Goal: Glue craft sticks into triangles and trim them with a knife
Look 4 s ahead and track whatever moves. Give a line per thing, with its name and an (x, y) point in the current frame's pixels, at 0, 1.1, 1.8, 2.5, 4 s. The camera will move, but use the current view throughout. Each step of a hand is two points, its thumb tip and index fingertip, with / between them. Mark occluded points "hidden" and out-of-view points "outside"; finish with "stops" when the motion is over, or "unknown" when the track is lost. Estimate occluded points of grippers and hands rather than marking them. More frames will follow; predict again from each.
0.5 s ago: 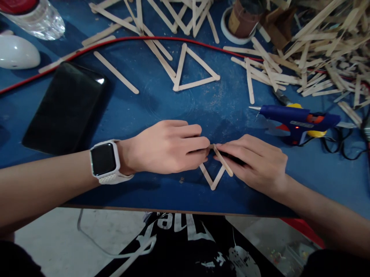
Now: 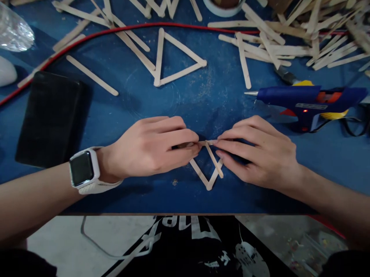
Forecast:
right hand: (217, 149)/(214, 143) (215, 149)/(210, 141) (217, 149)/(209, 147) (216, 151)/(215, 151) (216, 152)/(212, 144)

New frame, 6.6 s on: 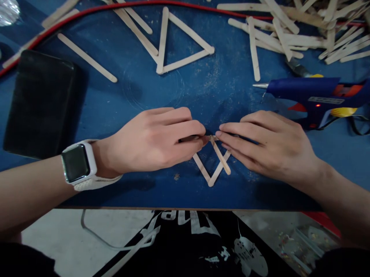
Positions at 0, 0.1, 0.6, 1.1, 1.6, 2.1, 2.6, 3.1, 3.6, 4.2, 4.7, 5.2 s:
left hand: (201, 145)/(194, 146) (201, 145)/(194, 145) (199, 144)/(197, 146) (197, 144)/(198, 147) (198, 143)/(198, 147) (196, 137)/(195, 146) (203, 138)/(192, 141) (204, 151)/(199, 143) (202, 156)/(203, 146) (202, 153)/(199, 146) (200, 146)/(201, 143) (200, 145)/(200, 143)
right hand: (226, 141)/(218, 134) (226, 142)/(218, 137) (224, 147)/(219, 140) (223, 146)/(218, 138) (227, 145)/(218, 139) (226, 146)/(217, 139) (227, 146)/(217, 139) (226, 147)/(217, 138) (226, 148)/(218, 138) (225, 148)/(219, 144) (221, 146)/(215, 135) (221, 147)/(215, 135)

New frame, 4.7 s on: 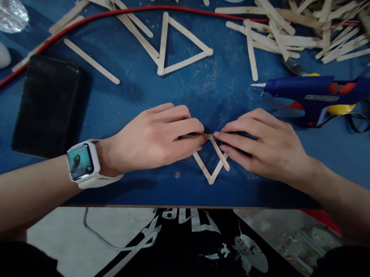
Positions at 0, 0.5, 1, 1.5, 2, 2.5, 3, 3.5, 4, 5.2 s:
right hand: (221, 145)/(215, 134) (220, 146)/(214, 134) (221, 148)/(215, 135) (221, 147)/(215, 135) (223, 146)/(215, 136) (219, 149)/(212, 131) (219, 146)/(213, 131) (218, 147)/(214, 131) (218, 145)/(209, 129) (219, 146)/(213, 131)

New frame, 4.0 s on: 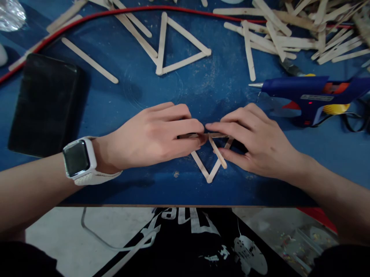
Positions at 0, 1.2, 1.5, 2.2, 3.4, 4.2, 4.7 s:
right hand: (217, 144)/(208, 128) (218, 145)/(212, 131) (217, 146)/(210, 126) (213, 174)/(206, 130) (208, 175)/(207, 127) (215, 176)/(211, 131) (214, 173)/(213, 133)

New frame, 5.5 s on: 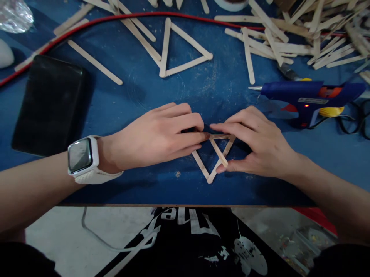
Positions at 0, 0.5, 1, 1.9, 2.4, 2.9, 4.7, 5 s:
craft stick triangle with an upright stick: (210, 152) (210, 152) (210, 152) (209, 148) (215, 149) (212, 116) (218, 113) (220, 113)
blue hot glue gun: (308, 96) (308, 96) (308, 96) (308, 96) (308, 96) hidden (269, 131) (268, 131)
left hand: (199, 143)/(207, 142) (199, 144)/(200, 143) (199, 144)/(202, 141) (203, 131)/(199, 134) (203, 131)/(205, 133) (205, 118)/(206, 116) (214, 127)/(198, 125) (213, 125)/(199, 124)
right hand: (214, 173)/(210, 130) (210, 168)/(208, 131) (211, 160)/(212, 134) (207, 137)/(217, 131) (226, 131)/(228, 125) unknown

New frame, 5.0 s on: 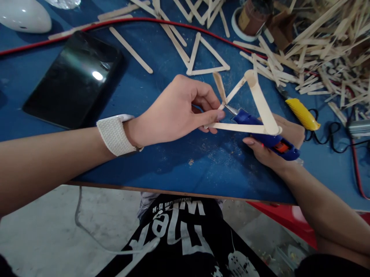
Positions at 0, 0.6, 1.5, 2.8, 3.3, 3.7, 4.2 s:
craft stick triangle with an upright stick: (243, 108) (244, 108) (243, 107) (243, 110) (243, 110) (243, 113) (238, 118)
blue hot glue gun: (268, 135) (268, 135) (270, 135) (272, 135) (272, 134) (272, 135) (296, 120)
left hand: (237, 117)/(220, 117) (239, 117)/(220, 117) (238, 119)/(221, 116) (238, 120)/(222, 116) (240, 118)/(221, 115) (241, 118)/(223, 115) (244, 113)/(229, 112)
right hand: (232, 143)/(249, 138) (232, 144)/(249, 138) (233, 144)/(255, 140) (235, 142)/(255, 141) (235, 143)/(253, 140) (237, 141)/(256, 142) (276, 125)/(260, 127)

